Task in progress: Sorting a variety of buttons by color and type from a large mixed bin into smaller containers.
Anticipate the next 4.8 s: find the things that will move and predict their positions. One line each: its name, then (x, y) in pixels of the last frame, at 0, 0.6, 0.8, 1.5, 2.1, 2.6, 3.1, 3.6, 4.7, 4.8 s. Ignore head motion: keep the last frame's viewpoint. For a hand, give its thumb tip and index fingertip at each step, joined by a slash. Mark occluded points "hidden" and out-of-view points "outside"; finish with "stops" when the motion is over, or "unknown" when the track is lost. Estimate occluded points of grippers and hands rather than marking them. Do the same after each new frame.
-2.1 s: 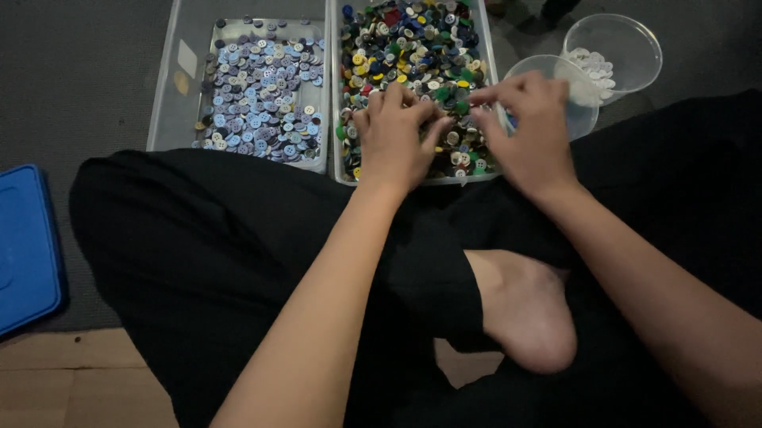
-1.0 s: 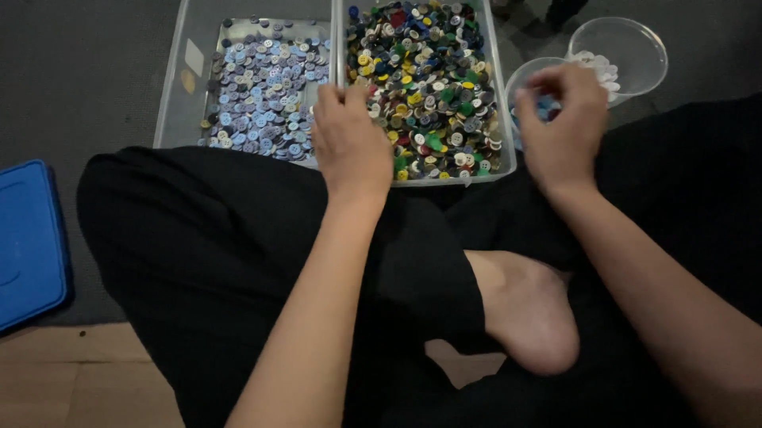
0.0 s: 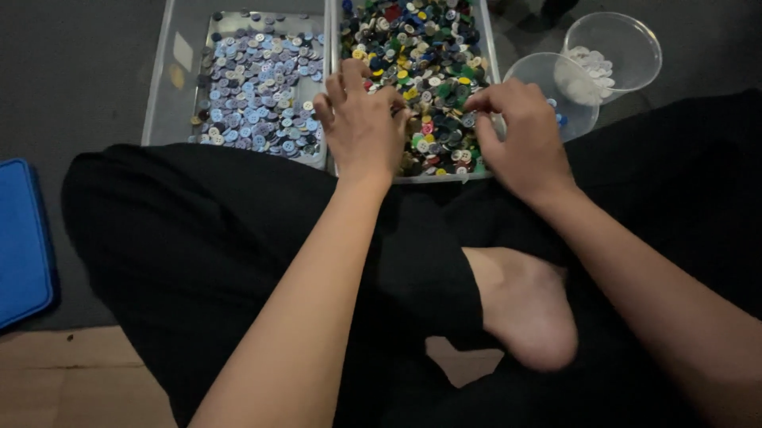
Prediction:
left hand: (403, 109)/(390, 106) (412, 120)/(404, 115) (413, 122)/(402, 122) (451, 114)/(447, 120) (387, 115)/(391, 93) (406, 107)/(396, 103) (422, 99)/(412, 106) (438, 109)/(434, 126) (359, 104)/(356, 96) (365, 103)/(358, 101)
right hand: (483, 120)/(471, 109) (481, 123)/(470, 111) (481, 122)/(470, 111) (454, 124)/(456, 101) (497, 88)/(512, 88) (525, 85)/(539, 50) (506, 91)/(514, 62) (457, 120)/(455, 108) unknown

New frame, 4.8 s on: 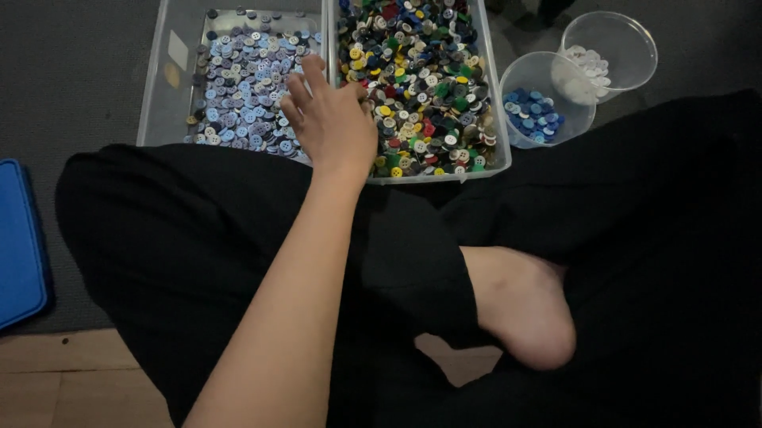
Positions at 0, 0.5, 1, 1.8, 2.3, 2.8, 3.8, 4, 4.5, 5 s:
light blue four-hole button: hidden hidden hidden hidden hidden hidden (419, 103) (444, 111) (449, 109) (460, 102)
left hand: (360, 103)/(353, 101) (360, 103)/(350, 109) (394, 90)/(397, 89) (365, 130)/(354, 125) (385, 111)/(383, 109) (400, 116)/(399, 106) (416, 103)/(418, 130) (427, 103)/(433, 126) (401, 90)/(432, 106) (424, 119)/(427, 125)

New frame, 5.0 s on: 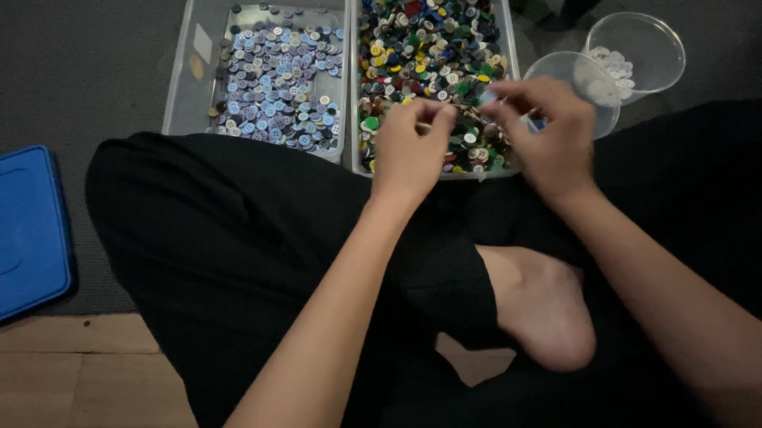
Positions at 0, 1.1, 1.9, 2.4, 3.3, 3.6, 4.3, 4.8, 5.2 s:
left hand: (449, 114)/(451, 120) (403, 113)/(391, 113) (378, 115)/(365, 96) (369, 77)/(361, 73) (448, 111)/(445, 133) (380, 102)/(387, 80) (419, 111)/(443, 89) (390, 108)/(393, 103) (443, 137)/(443, 123)
right hand: (488, 109)/(491, 91) (467, 137)/(461, 129) (478, 128)/(466, 104) (477, 128)/(463, 110) (469, 118)/(472, 108) (589, 58)/(569, 81) (546, 69)/(532, 78) (510, 96)/(504, 90) (496, 110)/(494, 83)

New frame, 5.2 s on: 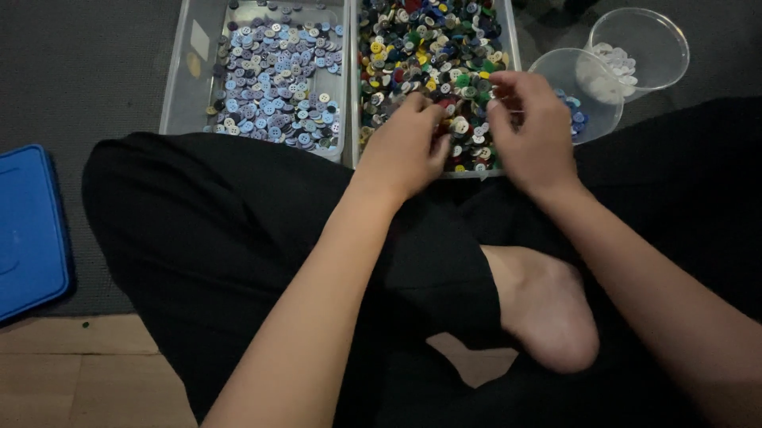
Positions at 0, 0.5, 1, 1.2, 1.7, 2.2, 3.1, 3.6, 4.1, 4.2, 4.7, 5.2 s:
left hand: (442, 135)/(441, 121) (382, 97)/(386, 86) (373, 83)/(366, 71) (370, 95)/(360, 82) (358, 96)/(366, 86) (392, 122)/(382, 107) (452, 108)/(460, 111) (391, 119)/(387, 120) (402, 124)/(391, 127) (409, 111)/(393, 120) (424, 103)/(425, 102) (386, 129)/(391, 119)
right hand: (494, 108)/(493, 81) (460, 118)/(477, 81) (492, 96)/(491, 75) (493, 97)/(489, 75) (493, 98)/(489, 78) (492, 101)/(486, 80) (477, 91)/(459, 104) (576, 79)/(613, 58) (527, 93)/(545, 58) (523, 92)/(535, 61) (509, 89)/(510, 98) (488, 123)/(488, 115)

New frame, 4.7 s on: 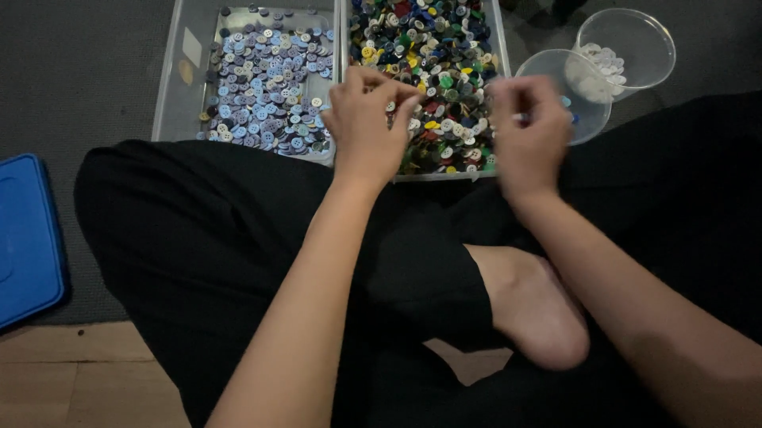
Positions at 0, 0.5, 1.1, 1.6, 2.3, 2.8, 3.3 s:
left hand: (413, 106)/(414, 104) (377, 132)/(381, 122) (400, 134)/(396, 127) (397, 131)/(397, 127) (396, 95)/(392, 110) (386, 156)/(378, 152) (398, 130)/(382, 141)
right hand: (496, 90)/(498, 100) (478, 124)/(478, 116) (474, 134)/(472, 120) (472, 121)/(479, 123) (484, 99)/(479, 85) (537, 94)/(554, 58) (509, 98)/(508, 75)

